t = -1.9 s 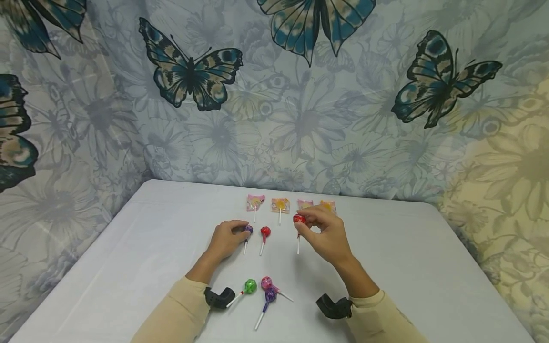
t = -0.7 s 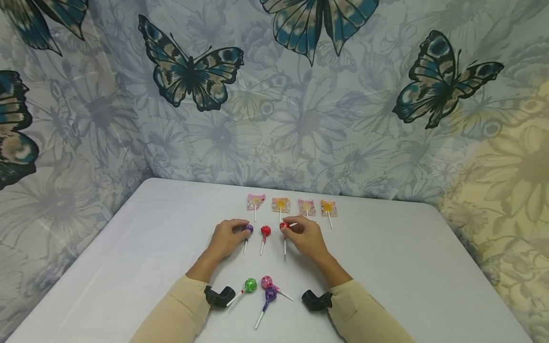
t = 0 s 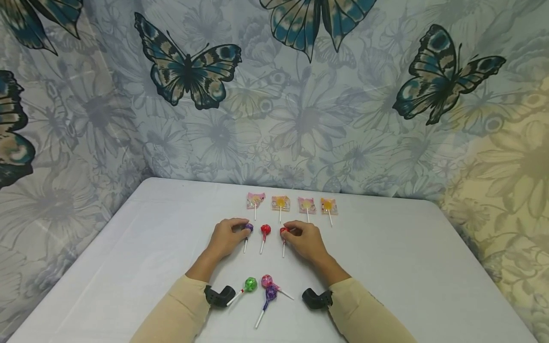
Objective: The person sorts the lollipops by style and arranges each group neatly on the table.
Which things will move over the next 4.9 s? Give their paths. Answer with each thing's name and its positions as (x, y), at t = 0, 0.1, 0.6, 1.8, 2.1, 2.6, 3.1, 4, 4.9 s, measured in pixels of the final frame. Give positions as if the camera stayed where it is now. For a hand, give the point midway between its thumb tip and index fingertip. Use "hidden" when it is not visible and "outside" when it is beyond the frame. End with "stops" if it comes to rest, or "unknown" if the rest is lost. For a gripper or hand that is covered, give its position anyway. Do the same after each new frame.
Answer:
right hand: (290, 231) (290, 231) (290, 231) (292, 233) (294, 230) (302, 226) (295, 247) (268, 282) (271, 286)

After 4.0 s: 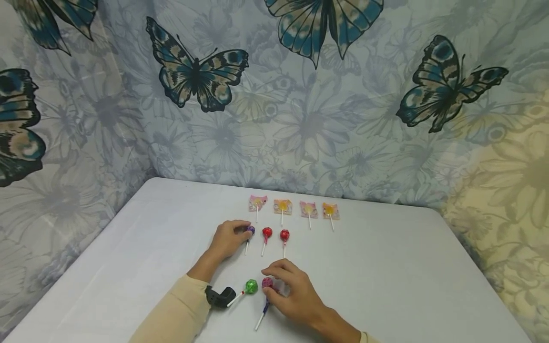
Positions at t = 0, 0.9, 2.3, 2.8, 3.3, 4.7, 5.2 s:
pink round lollipop: (268, 283) (267, 285) (271, 278) (286, 264) (312, 245) (311, 219) (307, 224)
right hand: (270, 283) (272, 288) (272, 282) (288, 267) (317, 249) (317, 219) (312, 223)

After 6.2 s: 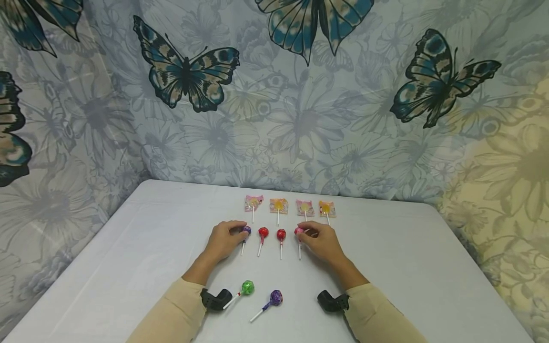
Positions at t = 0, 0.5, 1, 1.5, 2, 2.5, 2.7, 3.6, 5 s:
right hand: (306, 232) (306, 234) (306, 234) (306, 234) (308, 229) (311, 226) (313, 228) (306, 265) (276, 295)

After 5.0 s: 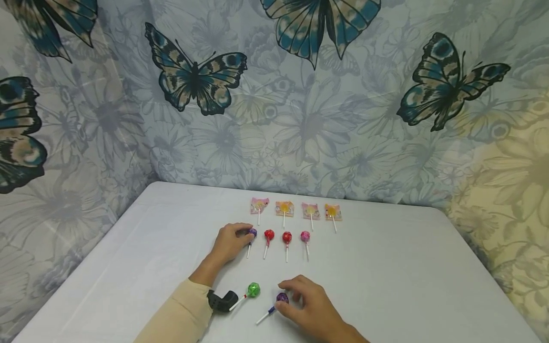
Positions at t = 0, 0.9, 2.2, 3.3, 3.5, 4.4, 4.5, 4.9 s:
dark purple round lollipop: (282, 300) (282, 295) (307, 272) (336, 229) (334, 228) (327, 228) (326, 230) (323, 233)
right hand: (282, 297) (286, 299) (312, 275) (341, 231) (340, 229) (333, 227) (331, 228) (329, 231)

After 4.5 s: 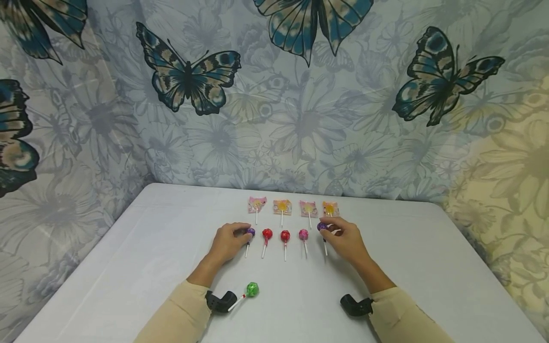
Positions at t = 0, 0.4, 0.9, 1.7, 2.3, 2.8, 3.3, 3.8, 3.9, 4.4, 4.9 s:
right hand: (329, 226) (327, 229) (326, 233) (326, 233) (330, 226) (329, 227) (312, 241) (288, 258) (283, 261) (265, 273) (258, 282)

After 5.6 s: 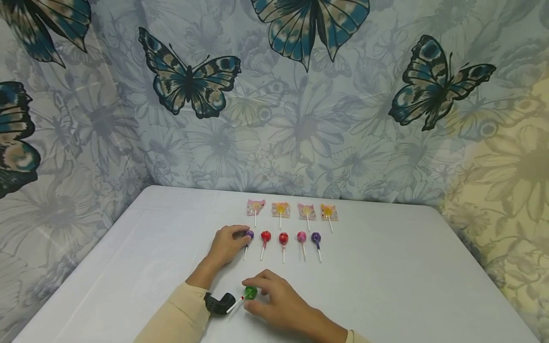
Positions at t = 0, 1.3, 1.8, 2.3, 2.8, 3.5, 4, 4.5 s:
green round lollipop: (250, 293) (249, 296) (251, 292) (267, 274) (286, 256) (320, 231) (343, 216) (342, 215)
right hand: (250, 296) (252, 299) (253, 295) (270, 274) (291, 259) (329, 235) (351, 217) (350, 215)

